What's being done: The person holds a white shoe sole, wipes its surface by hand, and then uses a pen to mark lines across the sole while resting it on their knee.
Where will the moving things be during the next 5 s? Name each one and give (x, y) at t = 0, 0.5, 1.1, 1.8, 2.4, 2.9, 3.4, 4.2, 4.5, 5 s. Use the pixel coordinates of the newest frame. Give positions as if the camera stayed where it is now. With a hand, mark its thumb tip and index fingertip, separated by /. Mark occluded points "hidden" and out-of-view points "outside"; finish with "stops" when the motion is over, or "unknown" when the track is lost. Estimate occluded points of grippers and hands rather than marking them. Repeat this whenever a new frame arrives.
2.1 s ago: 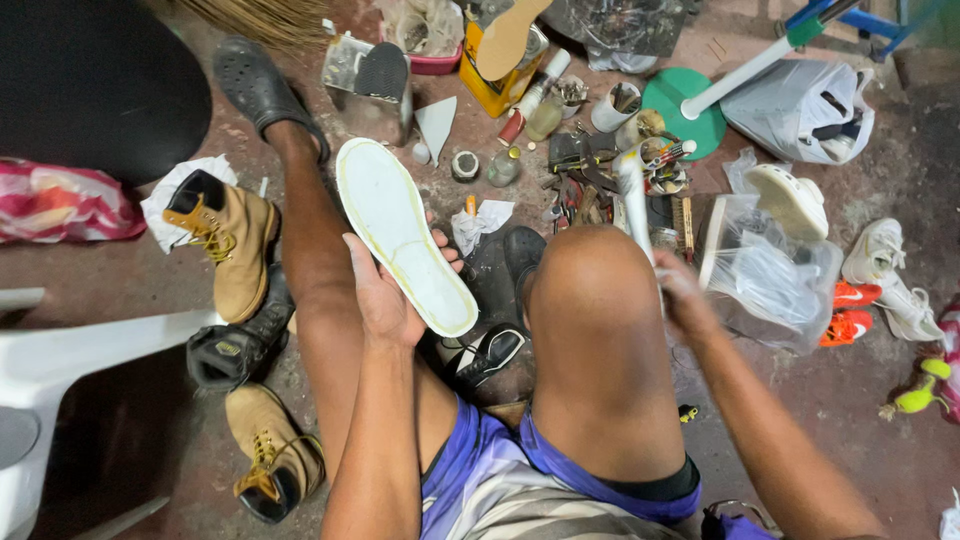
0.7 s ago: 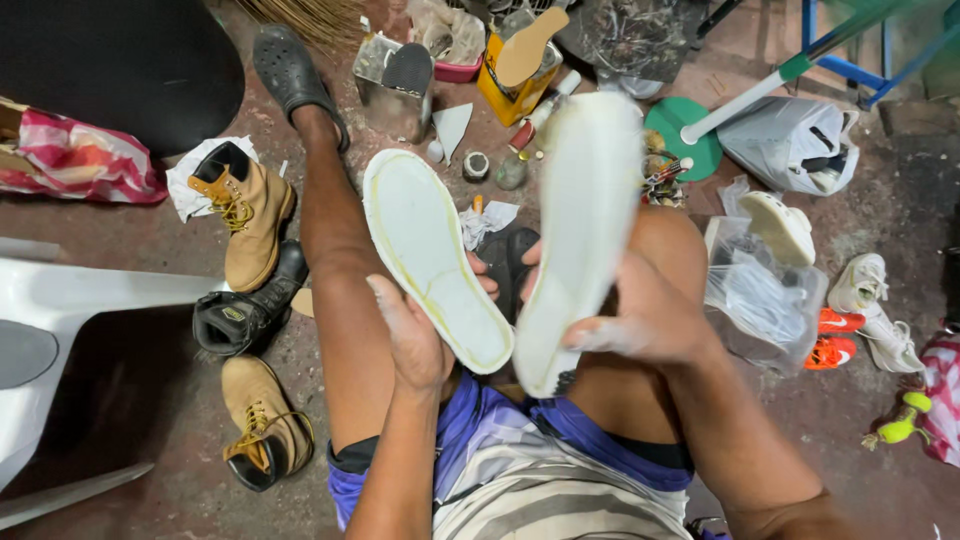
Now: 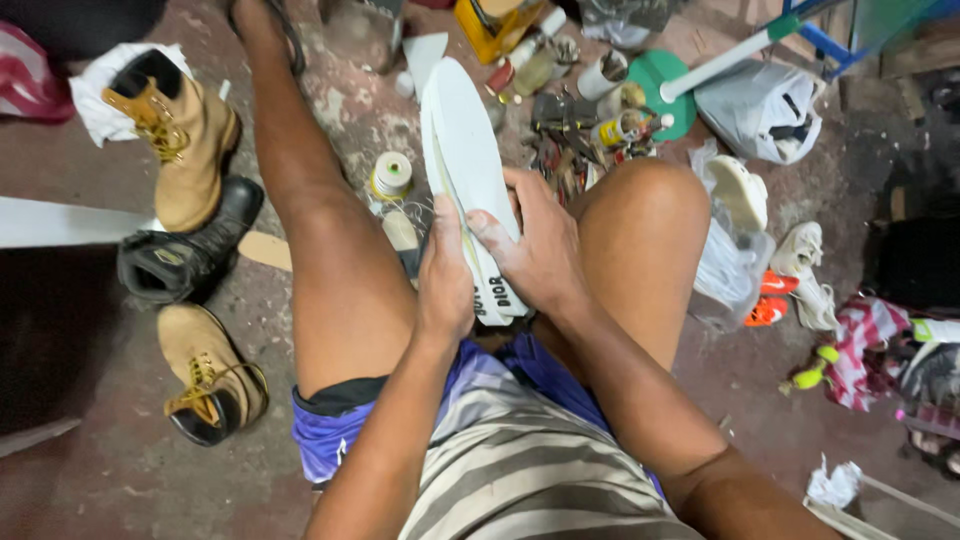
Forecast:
white shoe sole: (454, 198) (456, 210) (453, 206) (456, 209) (450, 202) (451, 181) (436, 197) (434, 190) stops
white shoe sole: (474, 187) (471, 198) (463, 197) (467, 202) (467, 192) (448, 190) (424, 210) (420, 201) (415, 193) (444, 173)
left hand: (437, 207)/(480, 200) (431, 197)/(474, 185) (418, 197)/(469, 189) (422, 201)/(467, 190) (415, 210)/(458, 187) (440, 213)/(452, 185) (409, 229)/(447, 210) (432, 241)/(433, 202) (420, 222)/(413, 187) (428, 228)/(424, 199)
right hand: (472, 219)/(495, 175) (464, 218)/(489, 184) (456, 225)/(489, 188) (458, 223)/(490, 195) (475, 211)/(472, 161) (472, 236)/(498, 199) (484, 275)/(504, 234) (488, 277)/(504, 229) (491, 268)/(497, 237) (527, 220)/(483, 222)

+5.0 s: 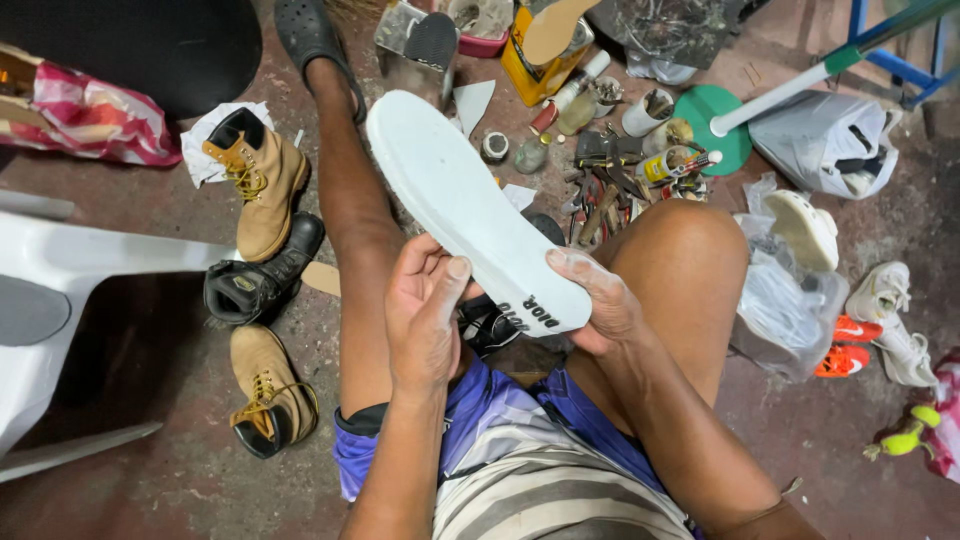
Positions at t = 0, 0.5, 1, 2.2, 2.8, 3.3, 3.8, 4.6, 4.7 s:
white shoe sole: (463, 224) (461, 220) (450, 221) (399, 303) (402, 249) (446, 248) (469, 248) stops
white shoe sole: (477, 210) (474, 207) (463, 210) (409, 280) (422, 238) (481, 254) (504, 261) (509, 264) (506, 256)
left hand: (459, 260)/(457, 233) (463, 262)/(457, 234) (484, 260)/(455, 245) (409, 285)/(437, 249) (416, 249)/(429, 206) (430, 259)/(459, 239) stops
right hand: (555, 252)/(515, 253) (551, 253)/(512, 251) (541, 274)/(507, 252) (482, 379)/(516, 330) (453, 366)/(482, 268) (492, 325)/(503, 225) (500, 309)/(503, 217) (501, 312)/(506, 222) (499, 324)/(522, 215)

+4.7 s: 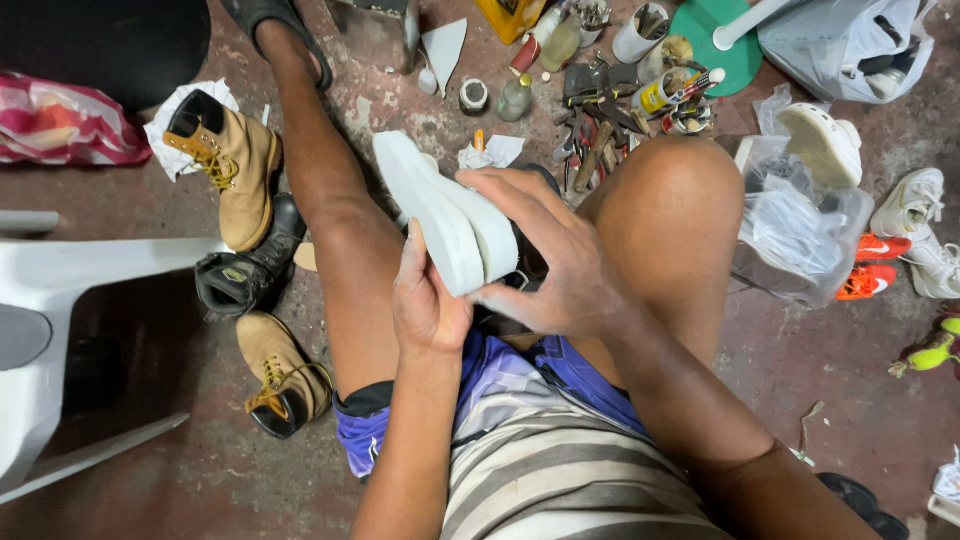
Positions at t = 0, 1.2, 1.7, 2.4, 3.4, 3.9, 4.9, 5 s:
white shoe sole: (432, 218) (371, 285) (357, 369) (436, 411) (490, 326) (485, 359) (475, 393) (476, 396)
white shoe sole: (480, 222) (376, 265) (357, 354) (432, 399) (524, 325) (518, 356) (514, 391) (516, 394)
left hand: (411, 229)/(439, 201) (412, 299)/(396, 254) (353, 342)/(387, 302) (373, 451)/(369, 425) (488, 325)/(468, 265) (488, 354)/(480, 220) (459, 386)/(495, 309) (461, 381)/(499, 309)
right hand: (474, 300)/(480, 179) (481, 365)/(501, 249) (471, 367)/(471, 315) (491, 310)/(506, 288) (552, 301)/(498, 280) (546, 339)/(479, 288) (543, 398)/(498, 352) (545, 401)/(500, 356)

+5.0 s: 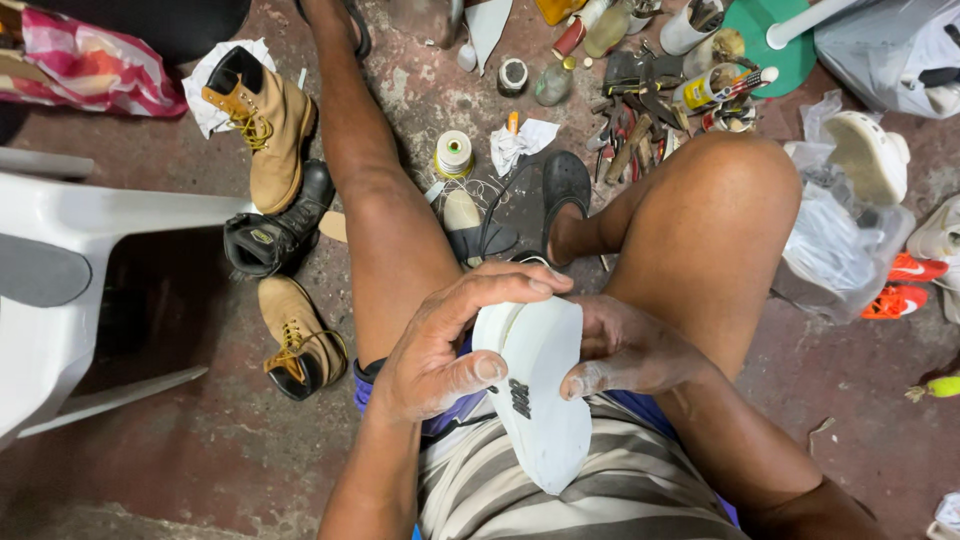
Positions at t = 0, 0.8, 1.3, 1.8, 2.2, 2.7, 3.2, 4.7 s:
white shoe sole: (502, 382) (507, 346) (480, 274) (474, 271) (499, 264) (498, 269) (525, 273) (513, 262)
white shoe sole: (543, 384) (540, 344) (464, 301) (460, 299) (482, 288) (480, 298) (509, 312) (500, 279)
left hand: (494, 368)/(534, 296) (535, 351)/(495, 299) (425, 307)/(435, 254) (422, 317)/(415, 254) (444, 294)/(436, 244) (444, 304)/(436, 254) (499, 337)/(467, 270) (473, 264)/(458, 216)
right hand: (571, 393)/(525, 344) (553, 356)/(521, 294) (531, 374)/(541, 347) (536, 356)/(555, 330) (543, 346)/(553, 319) (546, 353)/(552, 322) (521, 372)/(527, 229) (558, 369)/(545, 335)

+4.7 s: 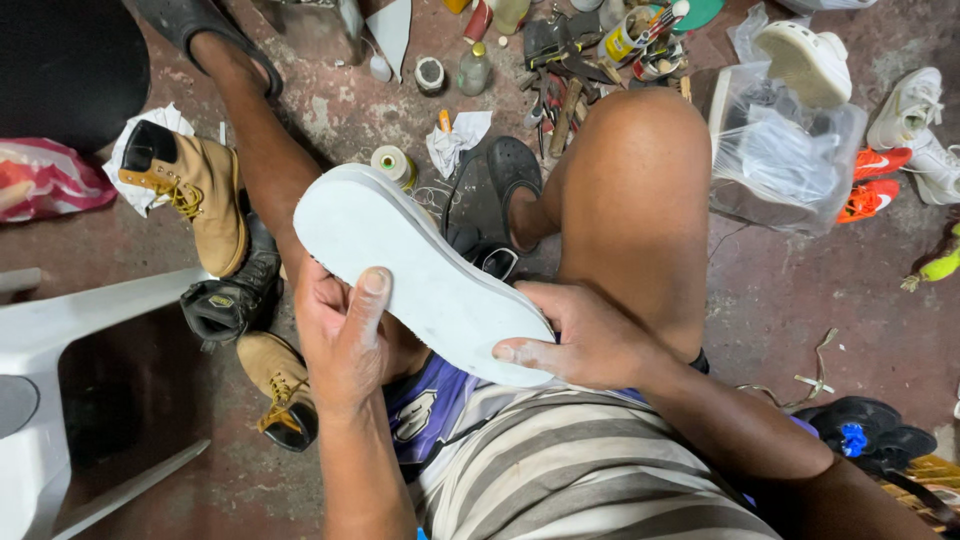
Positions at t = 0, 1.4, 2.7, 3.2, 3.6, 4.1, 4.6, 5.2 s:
white shoe sole: (429, 258) (433, 189) (455, 137) stops
white shoe sole: (420, 279) (429, 174) (455, 126) (456, 120) (460, 120) (461, 118) stops
left hand: (376, 273)/(359, 226) (372, 134)/(393, 136) (379, 101)/(393, 116) (381, 96)/(403, 85) (384, 92)/(412, 93) (388, 93)/(383, 76) (383, 78)/(340, 37) (391, 70)/(335, 30)
right hand: (502, 354)/(487, 322) (490, 275)/(511, 192) (553, 234)/(592, 152) (536, 232)/(595, 161) (530, 226)/(587, 157) (567, 220)/(588, 146) (581, 216)/(599, 147) (595, 212)/(601, 150)

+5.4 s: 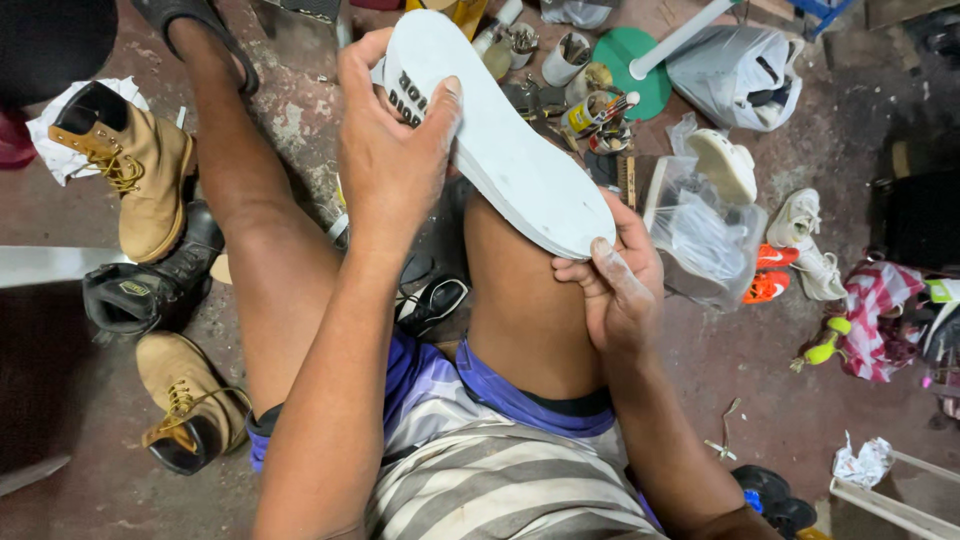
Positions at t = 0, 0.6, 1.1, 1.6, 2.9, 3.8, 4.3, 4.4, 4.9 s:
white shoe sole: (487, 154) (505, 158) (506, 162) (464, 199) (410, 225) (441, 231) (445, 255) (450, 261) (448, 266)
white shoe sole: (504, 139) (532, 139) (547, 195) (455, 240) (389, 256) (422, 258) (427, 282) (432, 287) (428, 290)
left hand: (447, 100)/(399, 52) (501, 113)/(415, 4) (561, 219)/(399, 53) (412, 247)/(310, 131) (342, 251)/(348, 201) (405, 262)/(390, 225) (400, 272)/(388, 226) (411, 279)/(396, 231) (413, 287)/(393, 235)
right hand: (601, 242)/(595, 194) (606, 237)/(588, 201) (583, 237)/(567, 202) (562, 273)/(566, 237) (438, 294)/(449, 254) (451, 284)/(461, 253) (471, 194)/(446, 180) (461, 193)/(432, 168) (443, 213)/(423, 196)

